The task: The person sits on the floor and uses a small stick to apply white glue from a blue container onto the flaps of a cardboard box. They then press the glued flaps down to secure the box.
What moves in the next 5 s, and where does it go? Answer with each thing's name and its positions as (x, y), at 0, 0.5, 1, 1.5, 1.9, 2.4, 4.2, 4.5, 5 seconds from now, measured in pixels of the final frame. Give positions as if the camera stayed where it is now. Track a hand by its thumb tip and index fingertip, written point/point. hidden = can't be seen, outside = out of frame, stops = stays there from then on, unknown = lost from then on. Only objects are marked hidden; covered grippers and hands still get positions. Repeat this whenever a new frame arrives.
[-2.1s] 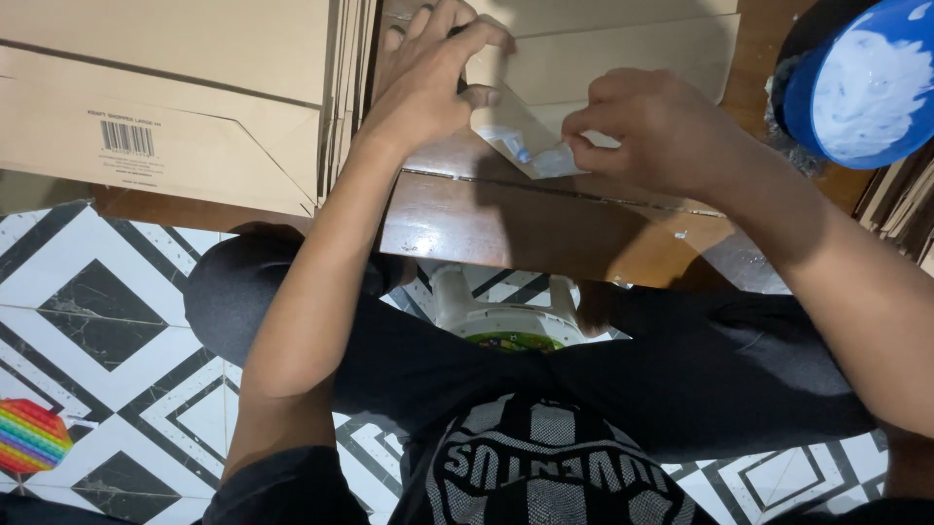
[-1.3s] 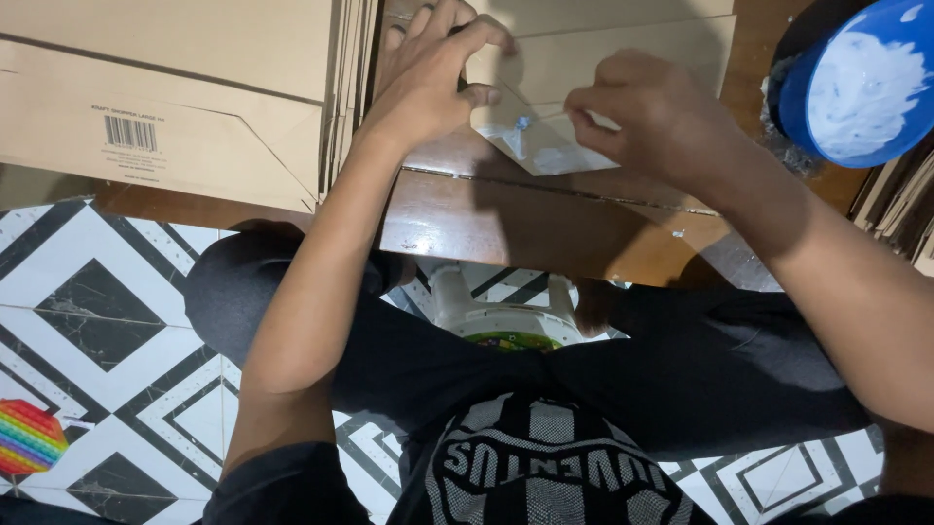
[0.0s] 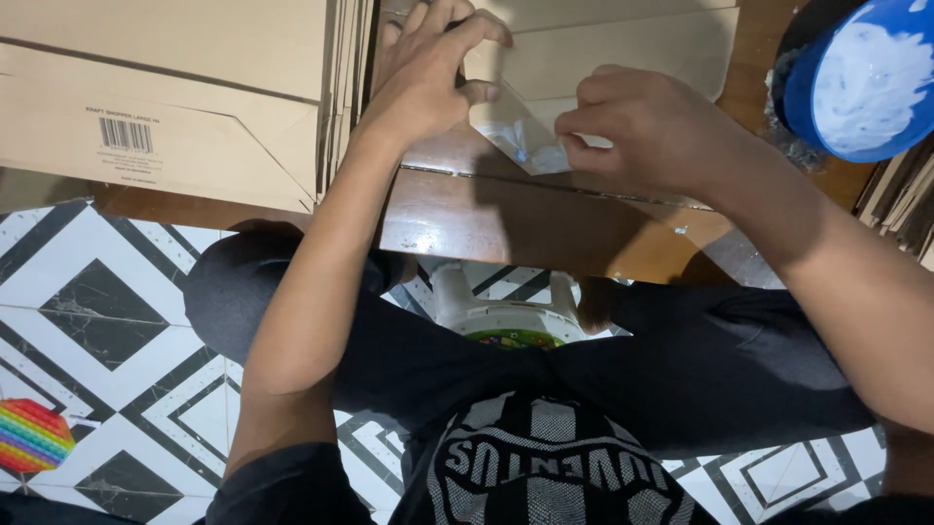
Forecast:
brown paper bag: (591, 47) (589, 45) (589, 48) (592, 45) (590, 48) (587, 45) (604, 46) (613, 44) (616, 21)
small glue stick: (546, 147) (544, 148) (547, 147) (545, 146) (524, 137) (546, 136) (903, 82) (877, 121) (900, 140)
left hand: (496, 89)/(504, 48) (496, 90)/(505, 50) (498, 90)/(506, 48) (497, 90)/(506, 49) (493, 90)/(505, 49) (496, 90)/(507, 48) (486, 69)/(518, 29) (491, 173)/(521, 32) (493, 167)/(517, 18)
right hand: (569, 132)/(574, 142) (564, 133)/(573, 143) (569, 136)/(572, 142) (564, 135)/(570, 140) (558, 129)/(562, 138) (570, 128)/(571, 132) outside (901, 122)/outside (696, 182)/(699, 56)

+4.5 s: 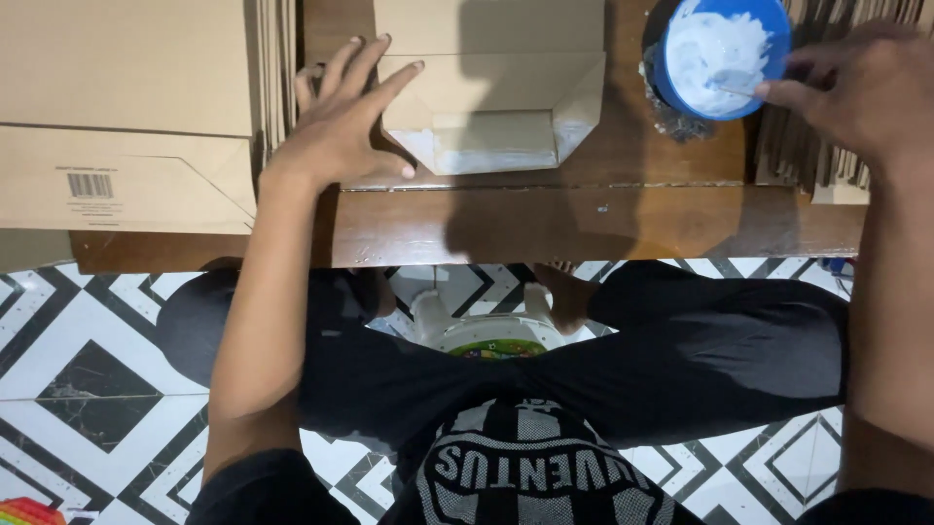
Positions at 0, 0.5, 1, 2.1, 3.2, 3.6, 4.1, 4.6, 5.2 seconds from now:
brown paper bag: (490, 61) (489, 44) (489, 26) (486, 13) (488, 36) (495, 46) (490, 57) stops
left hand: (415, 182)/(417, 65) (420, 179)/(413, 55) (415, 141)/(418, 46) (491, 172)/(484, 120) (466, 183)/(446, 126) (438, 176)/(415, 123) (429, 138)/(427, 90) (433, 132)/(411, 114) (407, 144)/(433, 100)
right hand: (761, 88)/(797, 53) (594, 162)/(564, 60) (579, 130)/(552, 35) (512, 138)/(482, 113) (555, 152)/(526, 132) (577, 166)/(545, 138) (567, 137)/(562, 103) (597, 130)/(577, 119) (601, 142)/(571, 112)

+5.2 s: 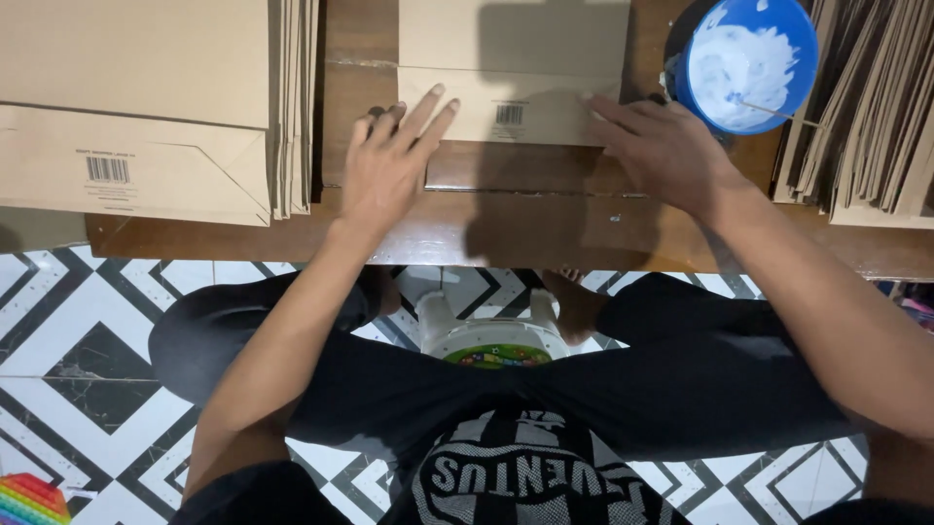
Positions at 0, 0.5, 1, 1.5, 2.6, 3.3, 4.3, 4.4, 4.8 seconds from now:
brown paper bag: (512, 61) (514, 63) (520, 58) (523, 61) (521, 5) outside (523, 6) (524, 14) (519, 23)
left hand: (422, 145)/(450, 102) (422, 145)/(425, 131) (430, 156)/(423, 142) (420, 156)/(408, 142) (462, 161)/(488, 153) (519, 154)/(513, 99) (502, 66)/(505, 48) (515, 48)/(510, 25) (482, 34)/(488, 41)
right hand: (617, 151)/(588, 120) (620, 163)/(601, 153) (618, 163)/(599, 154) (625, 170)/(619, 166) outside unknown

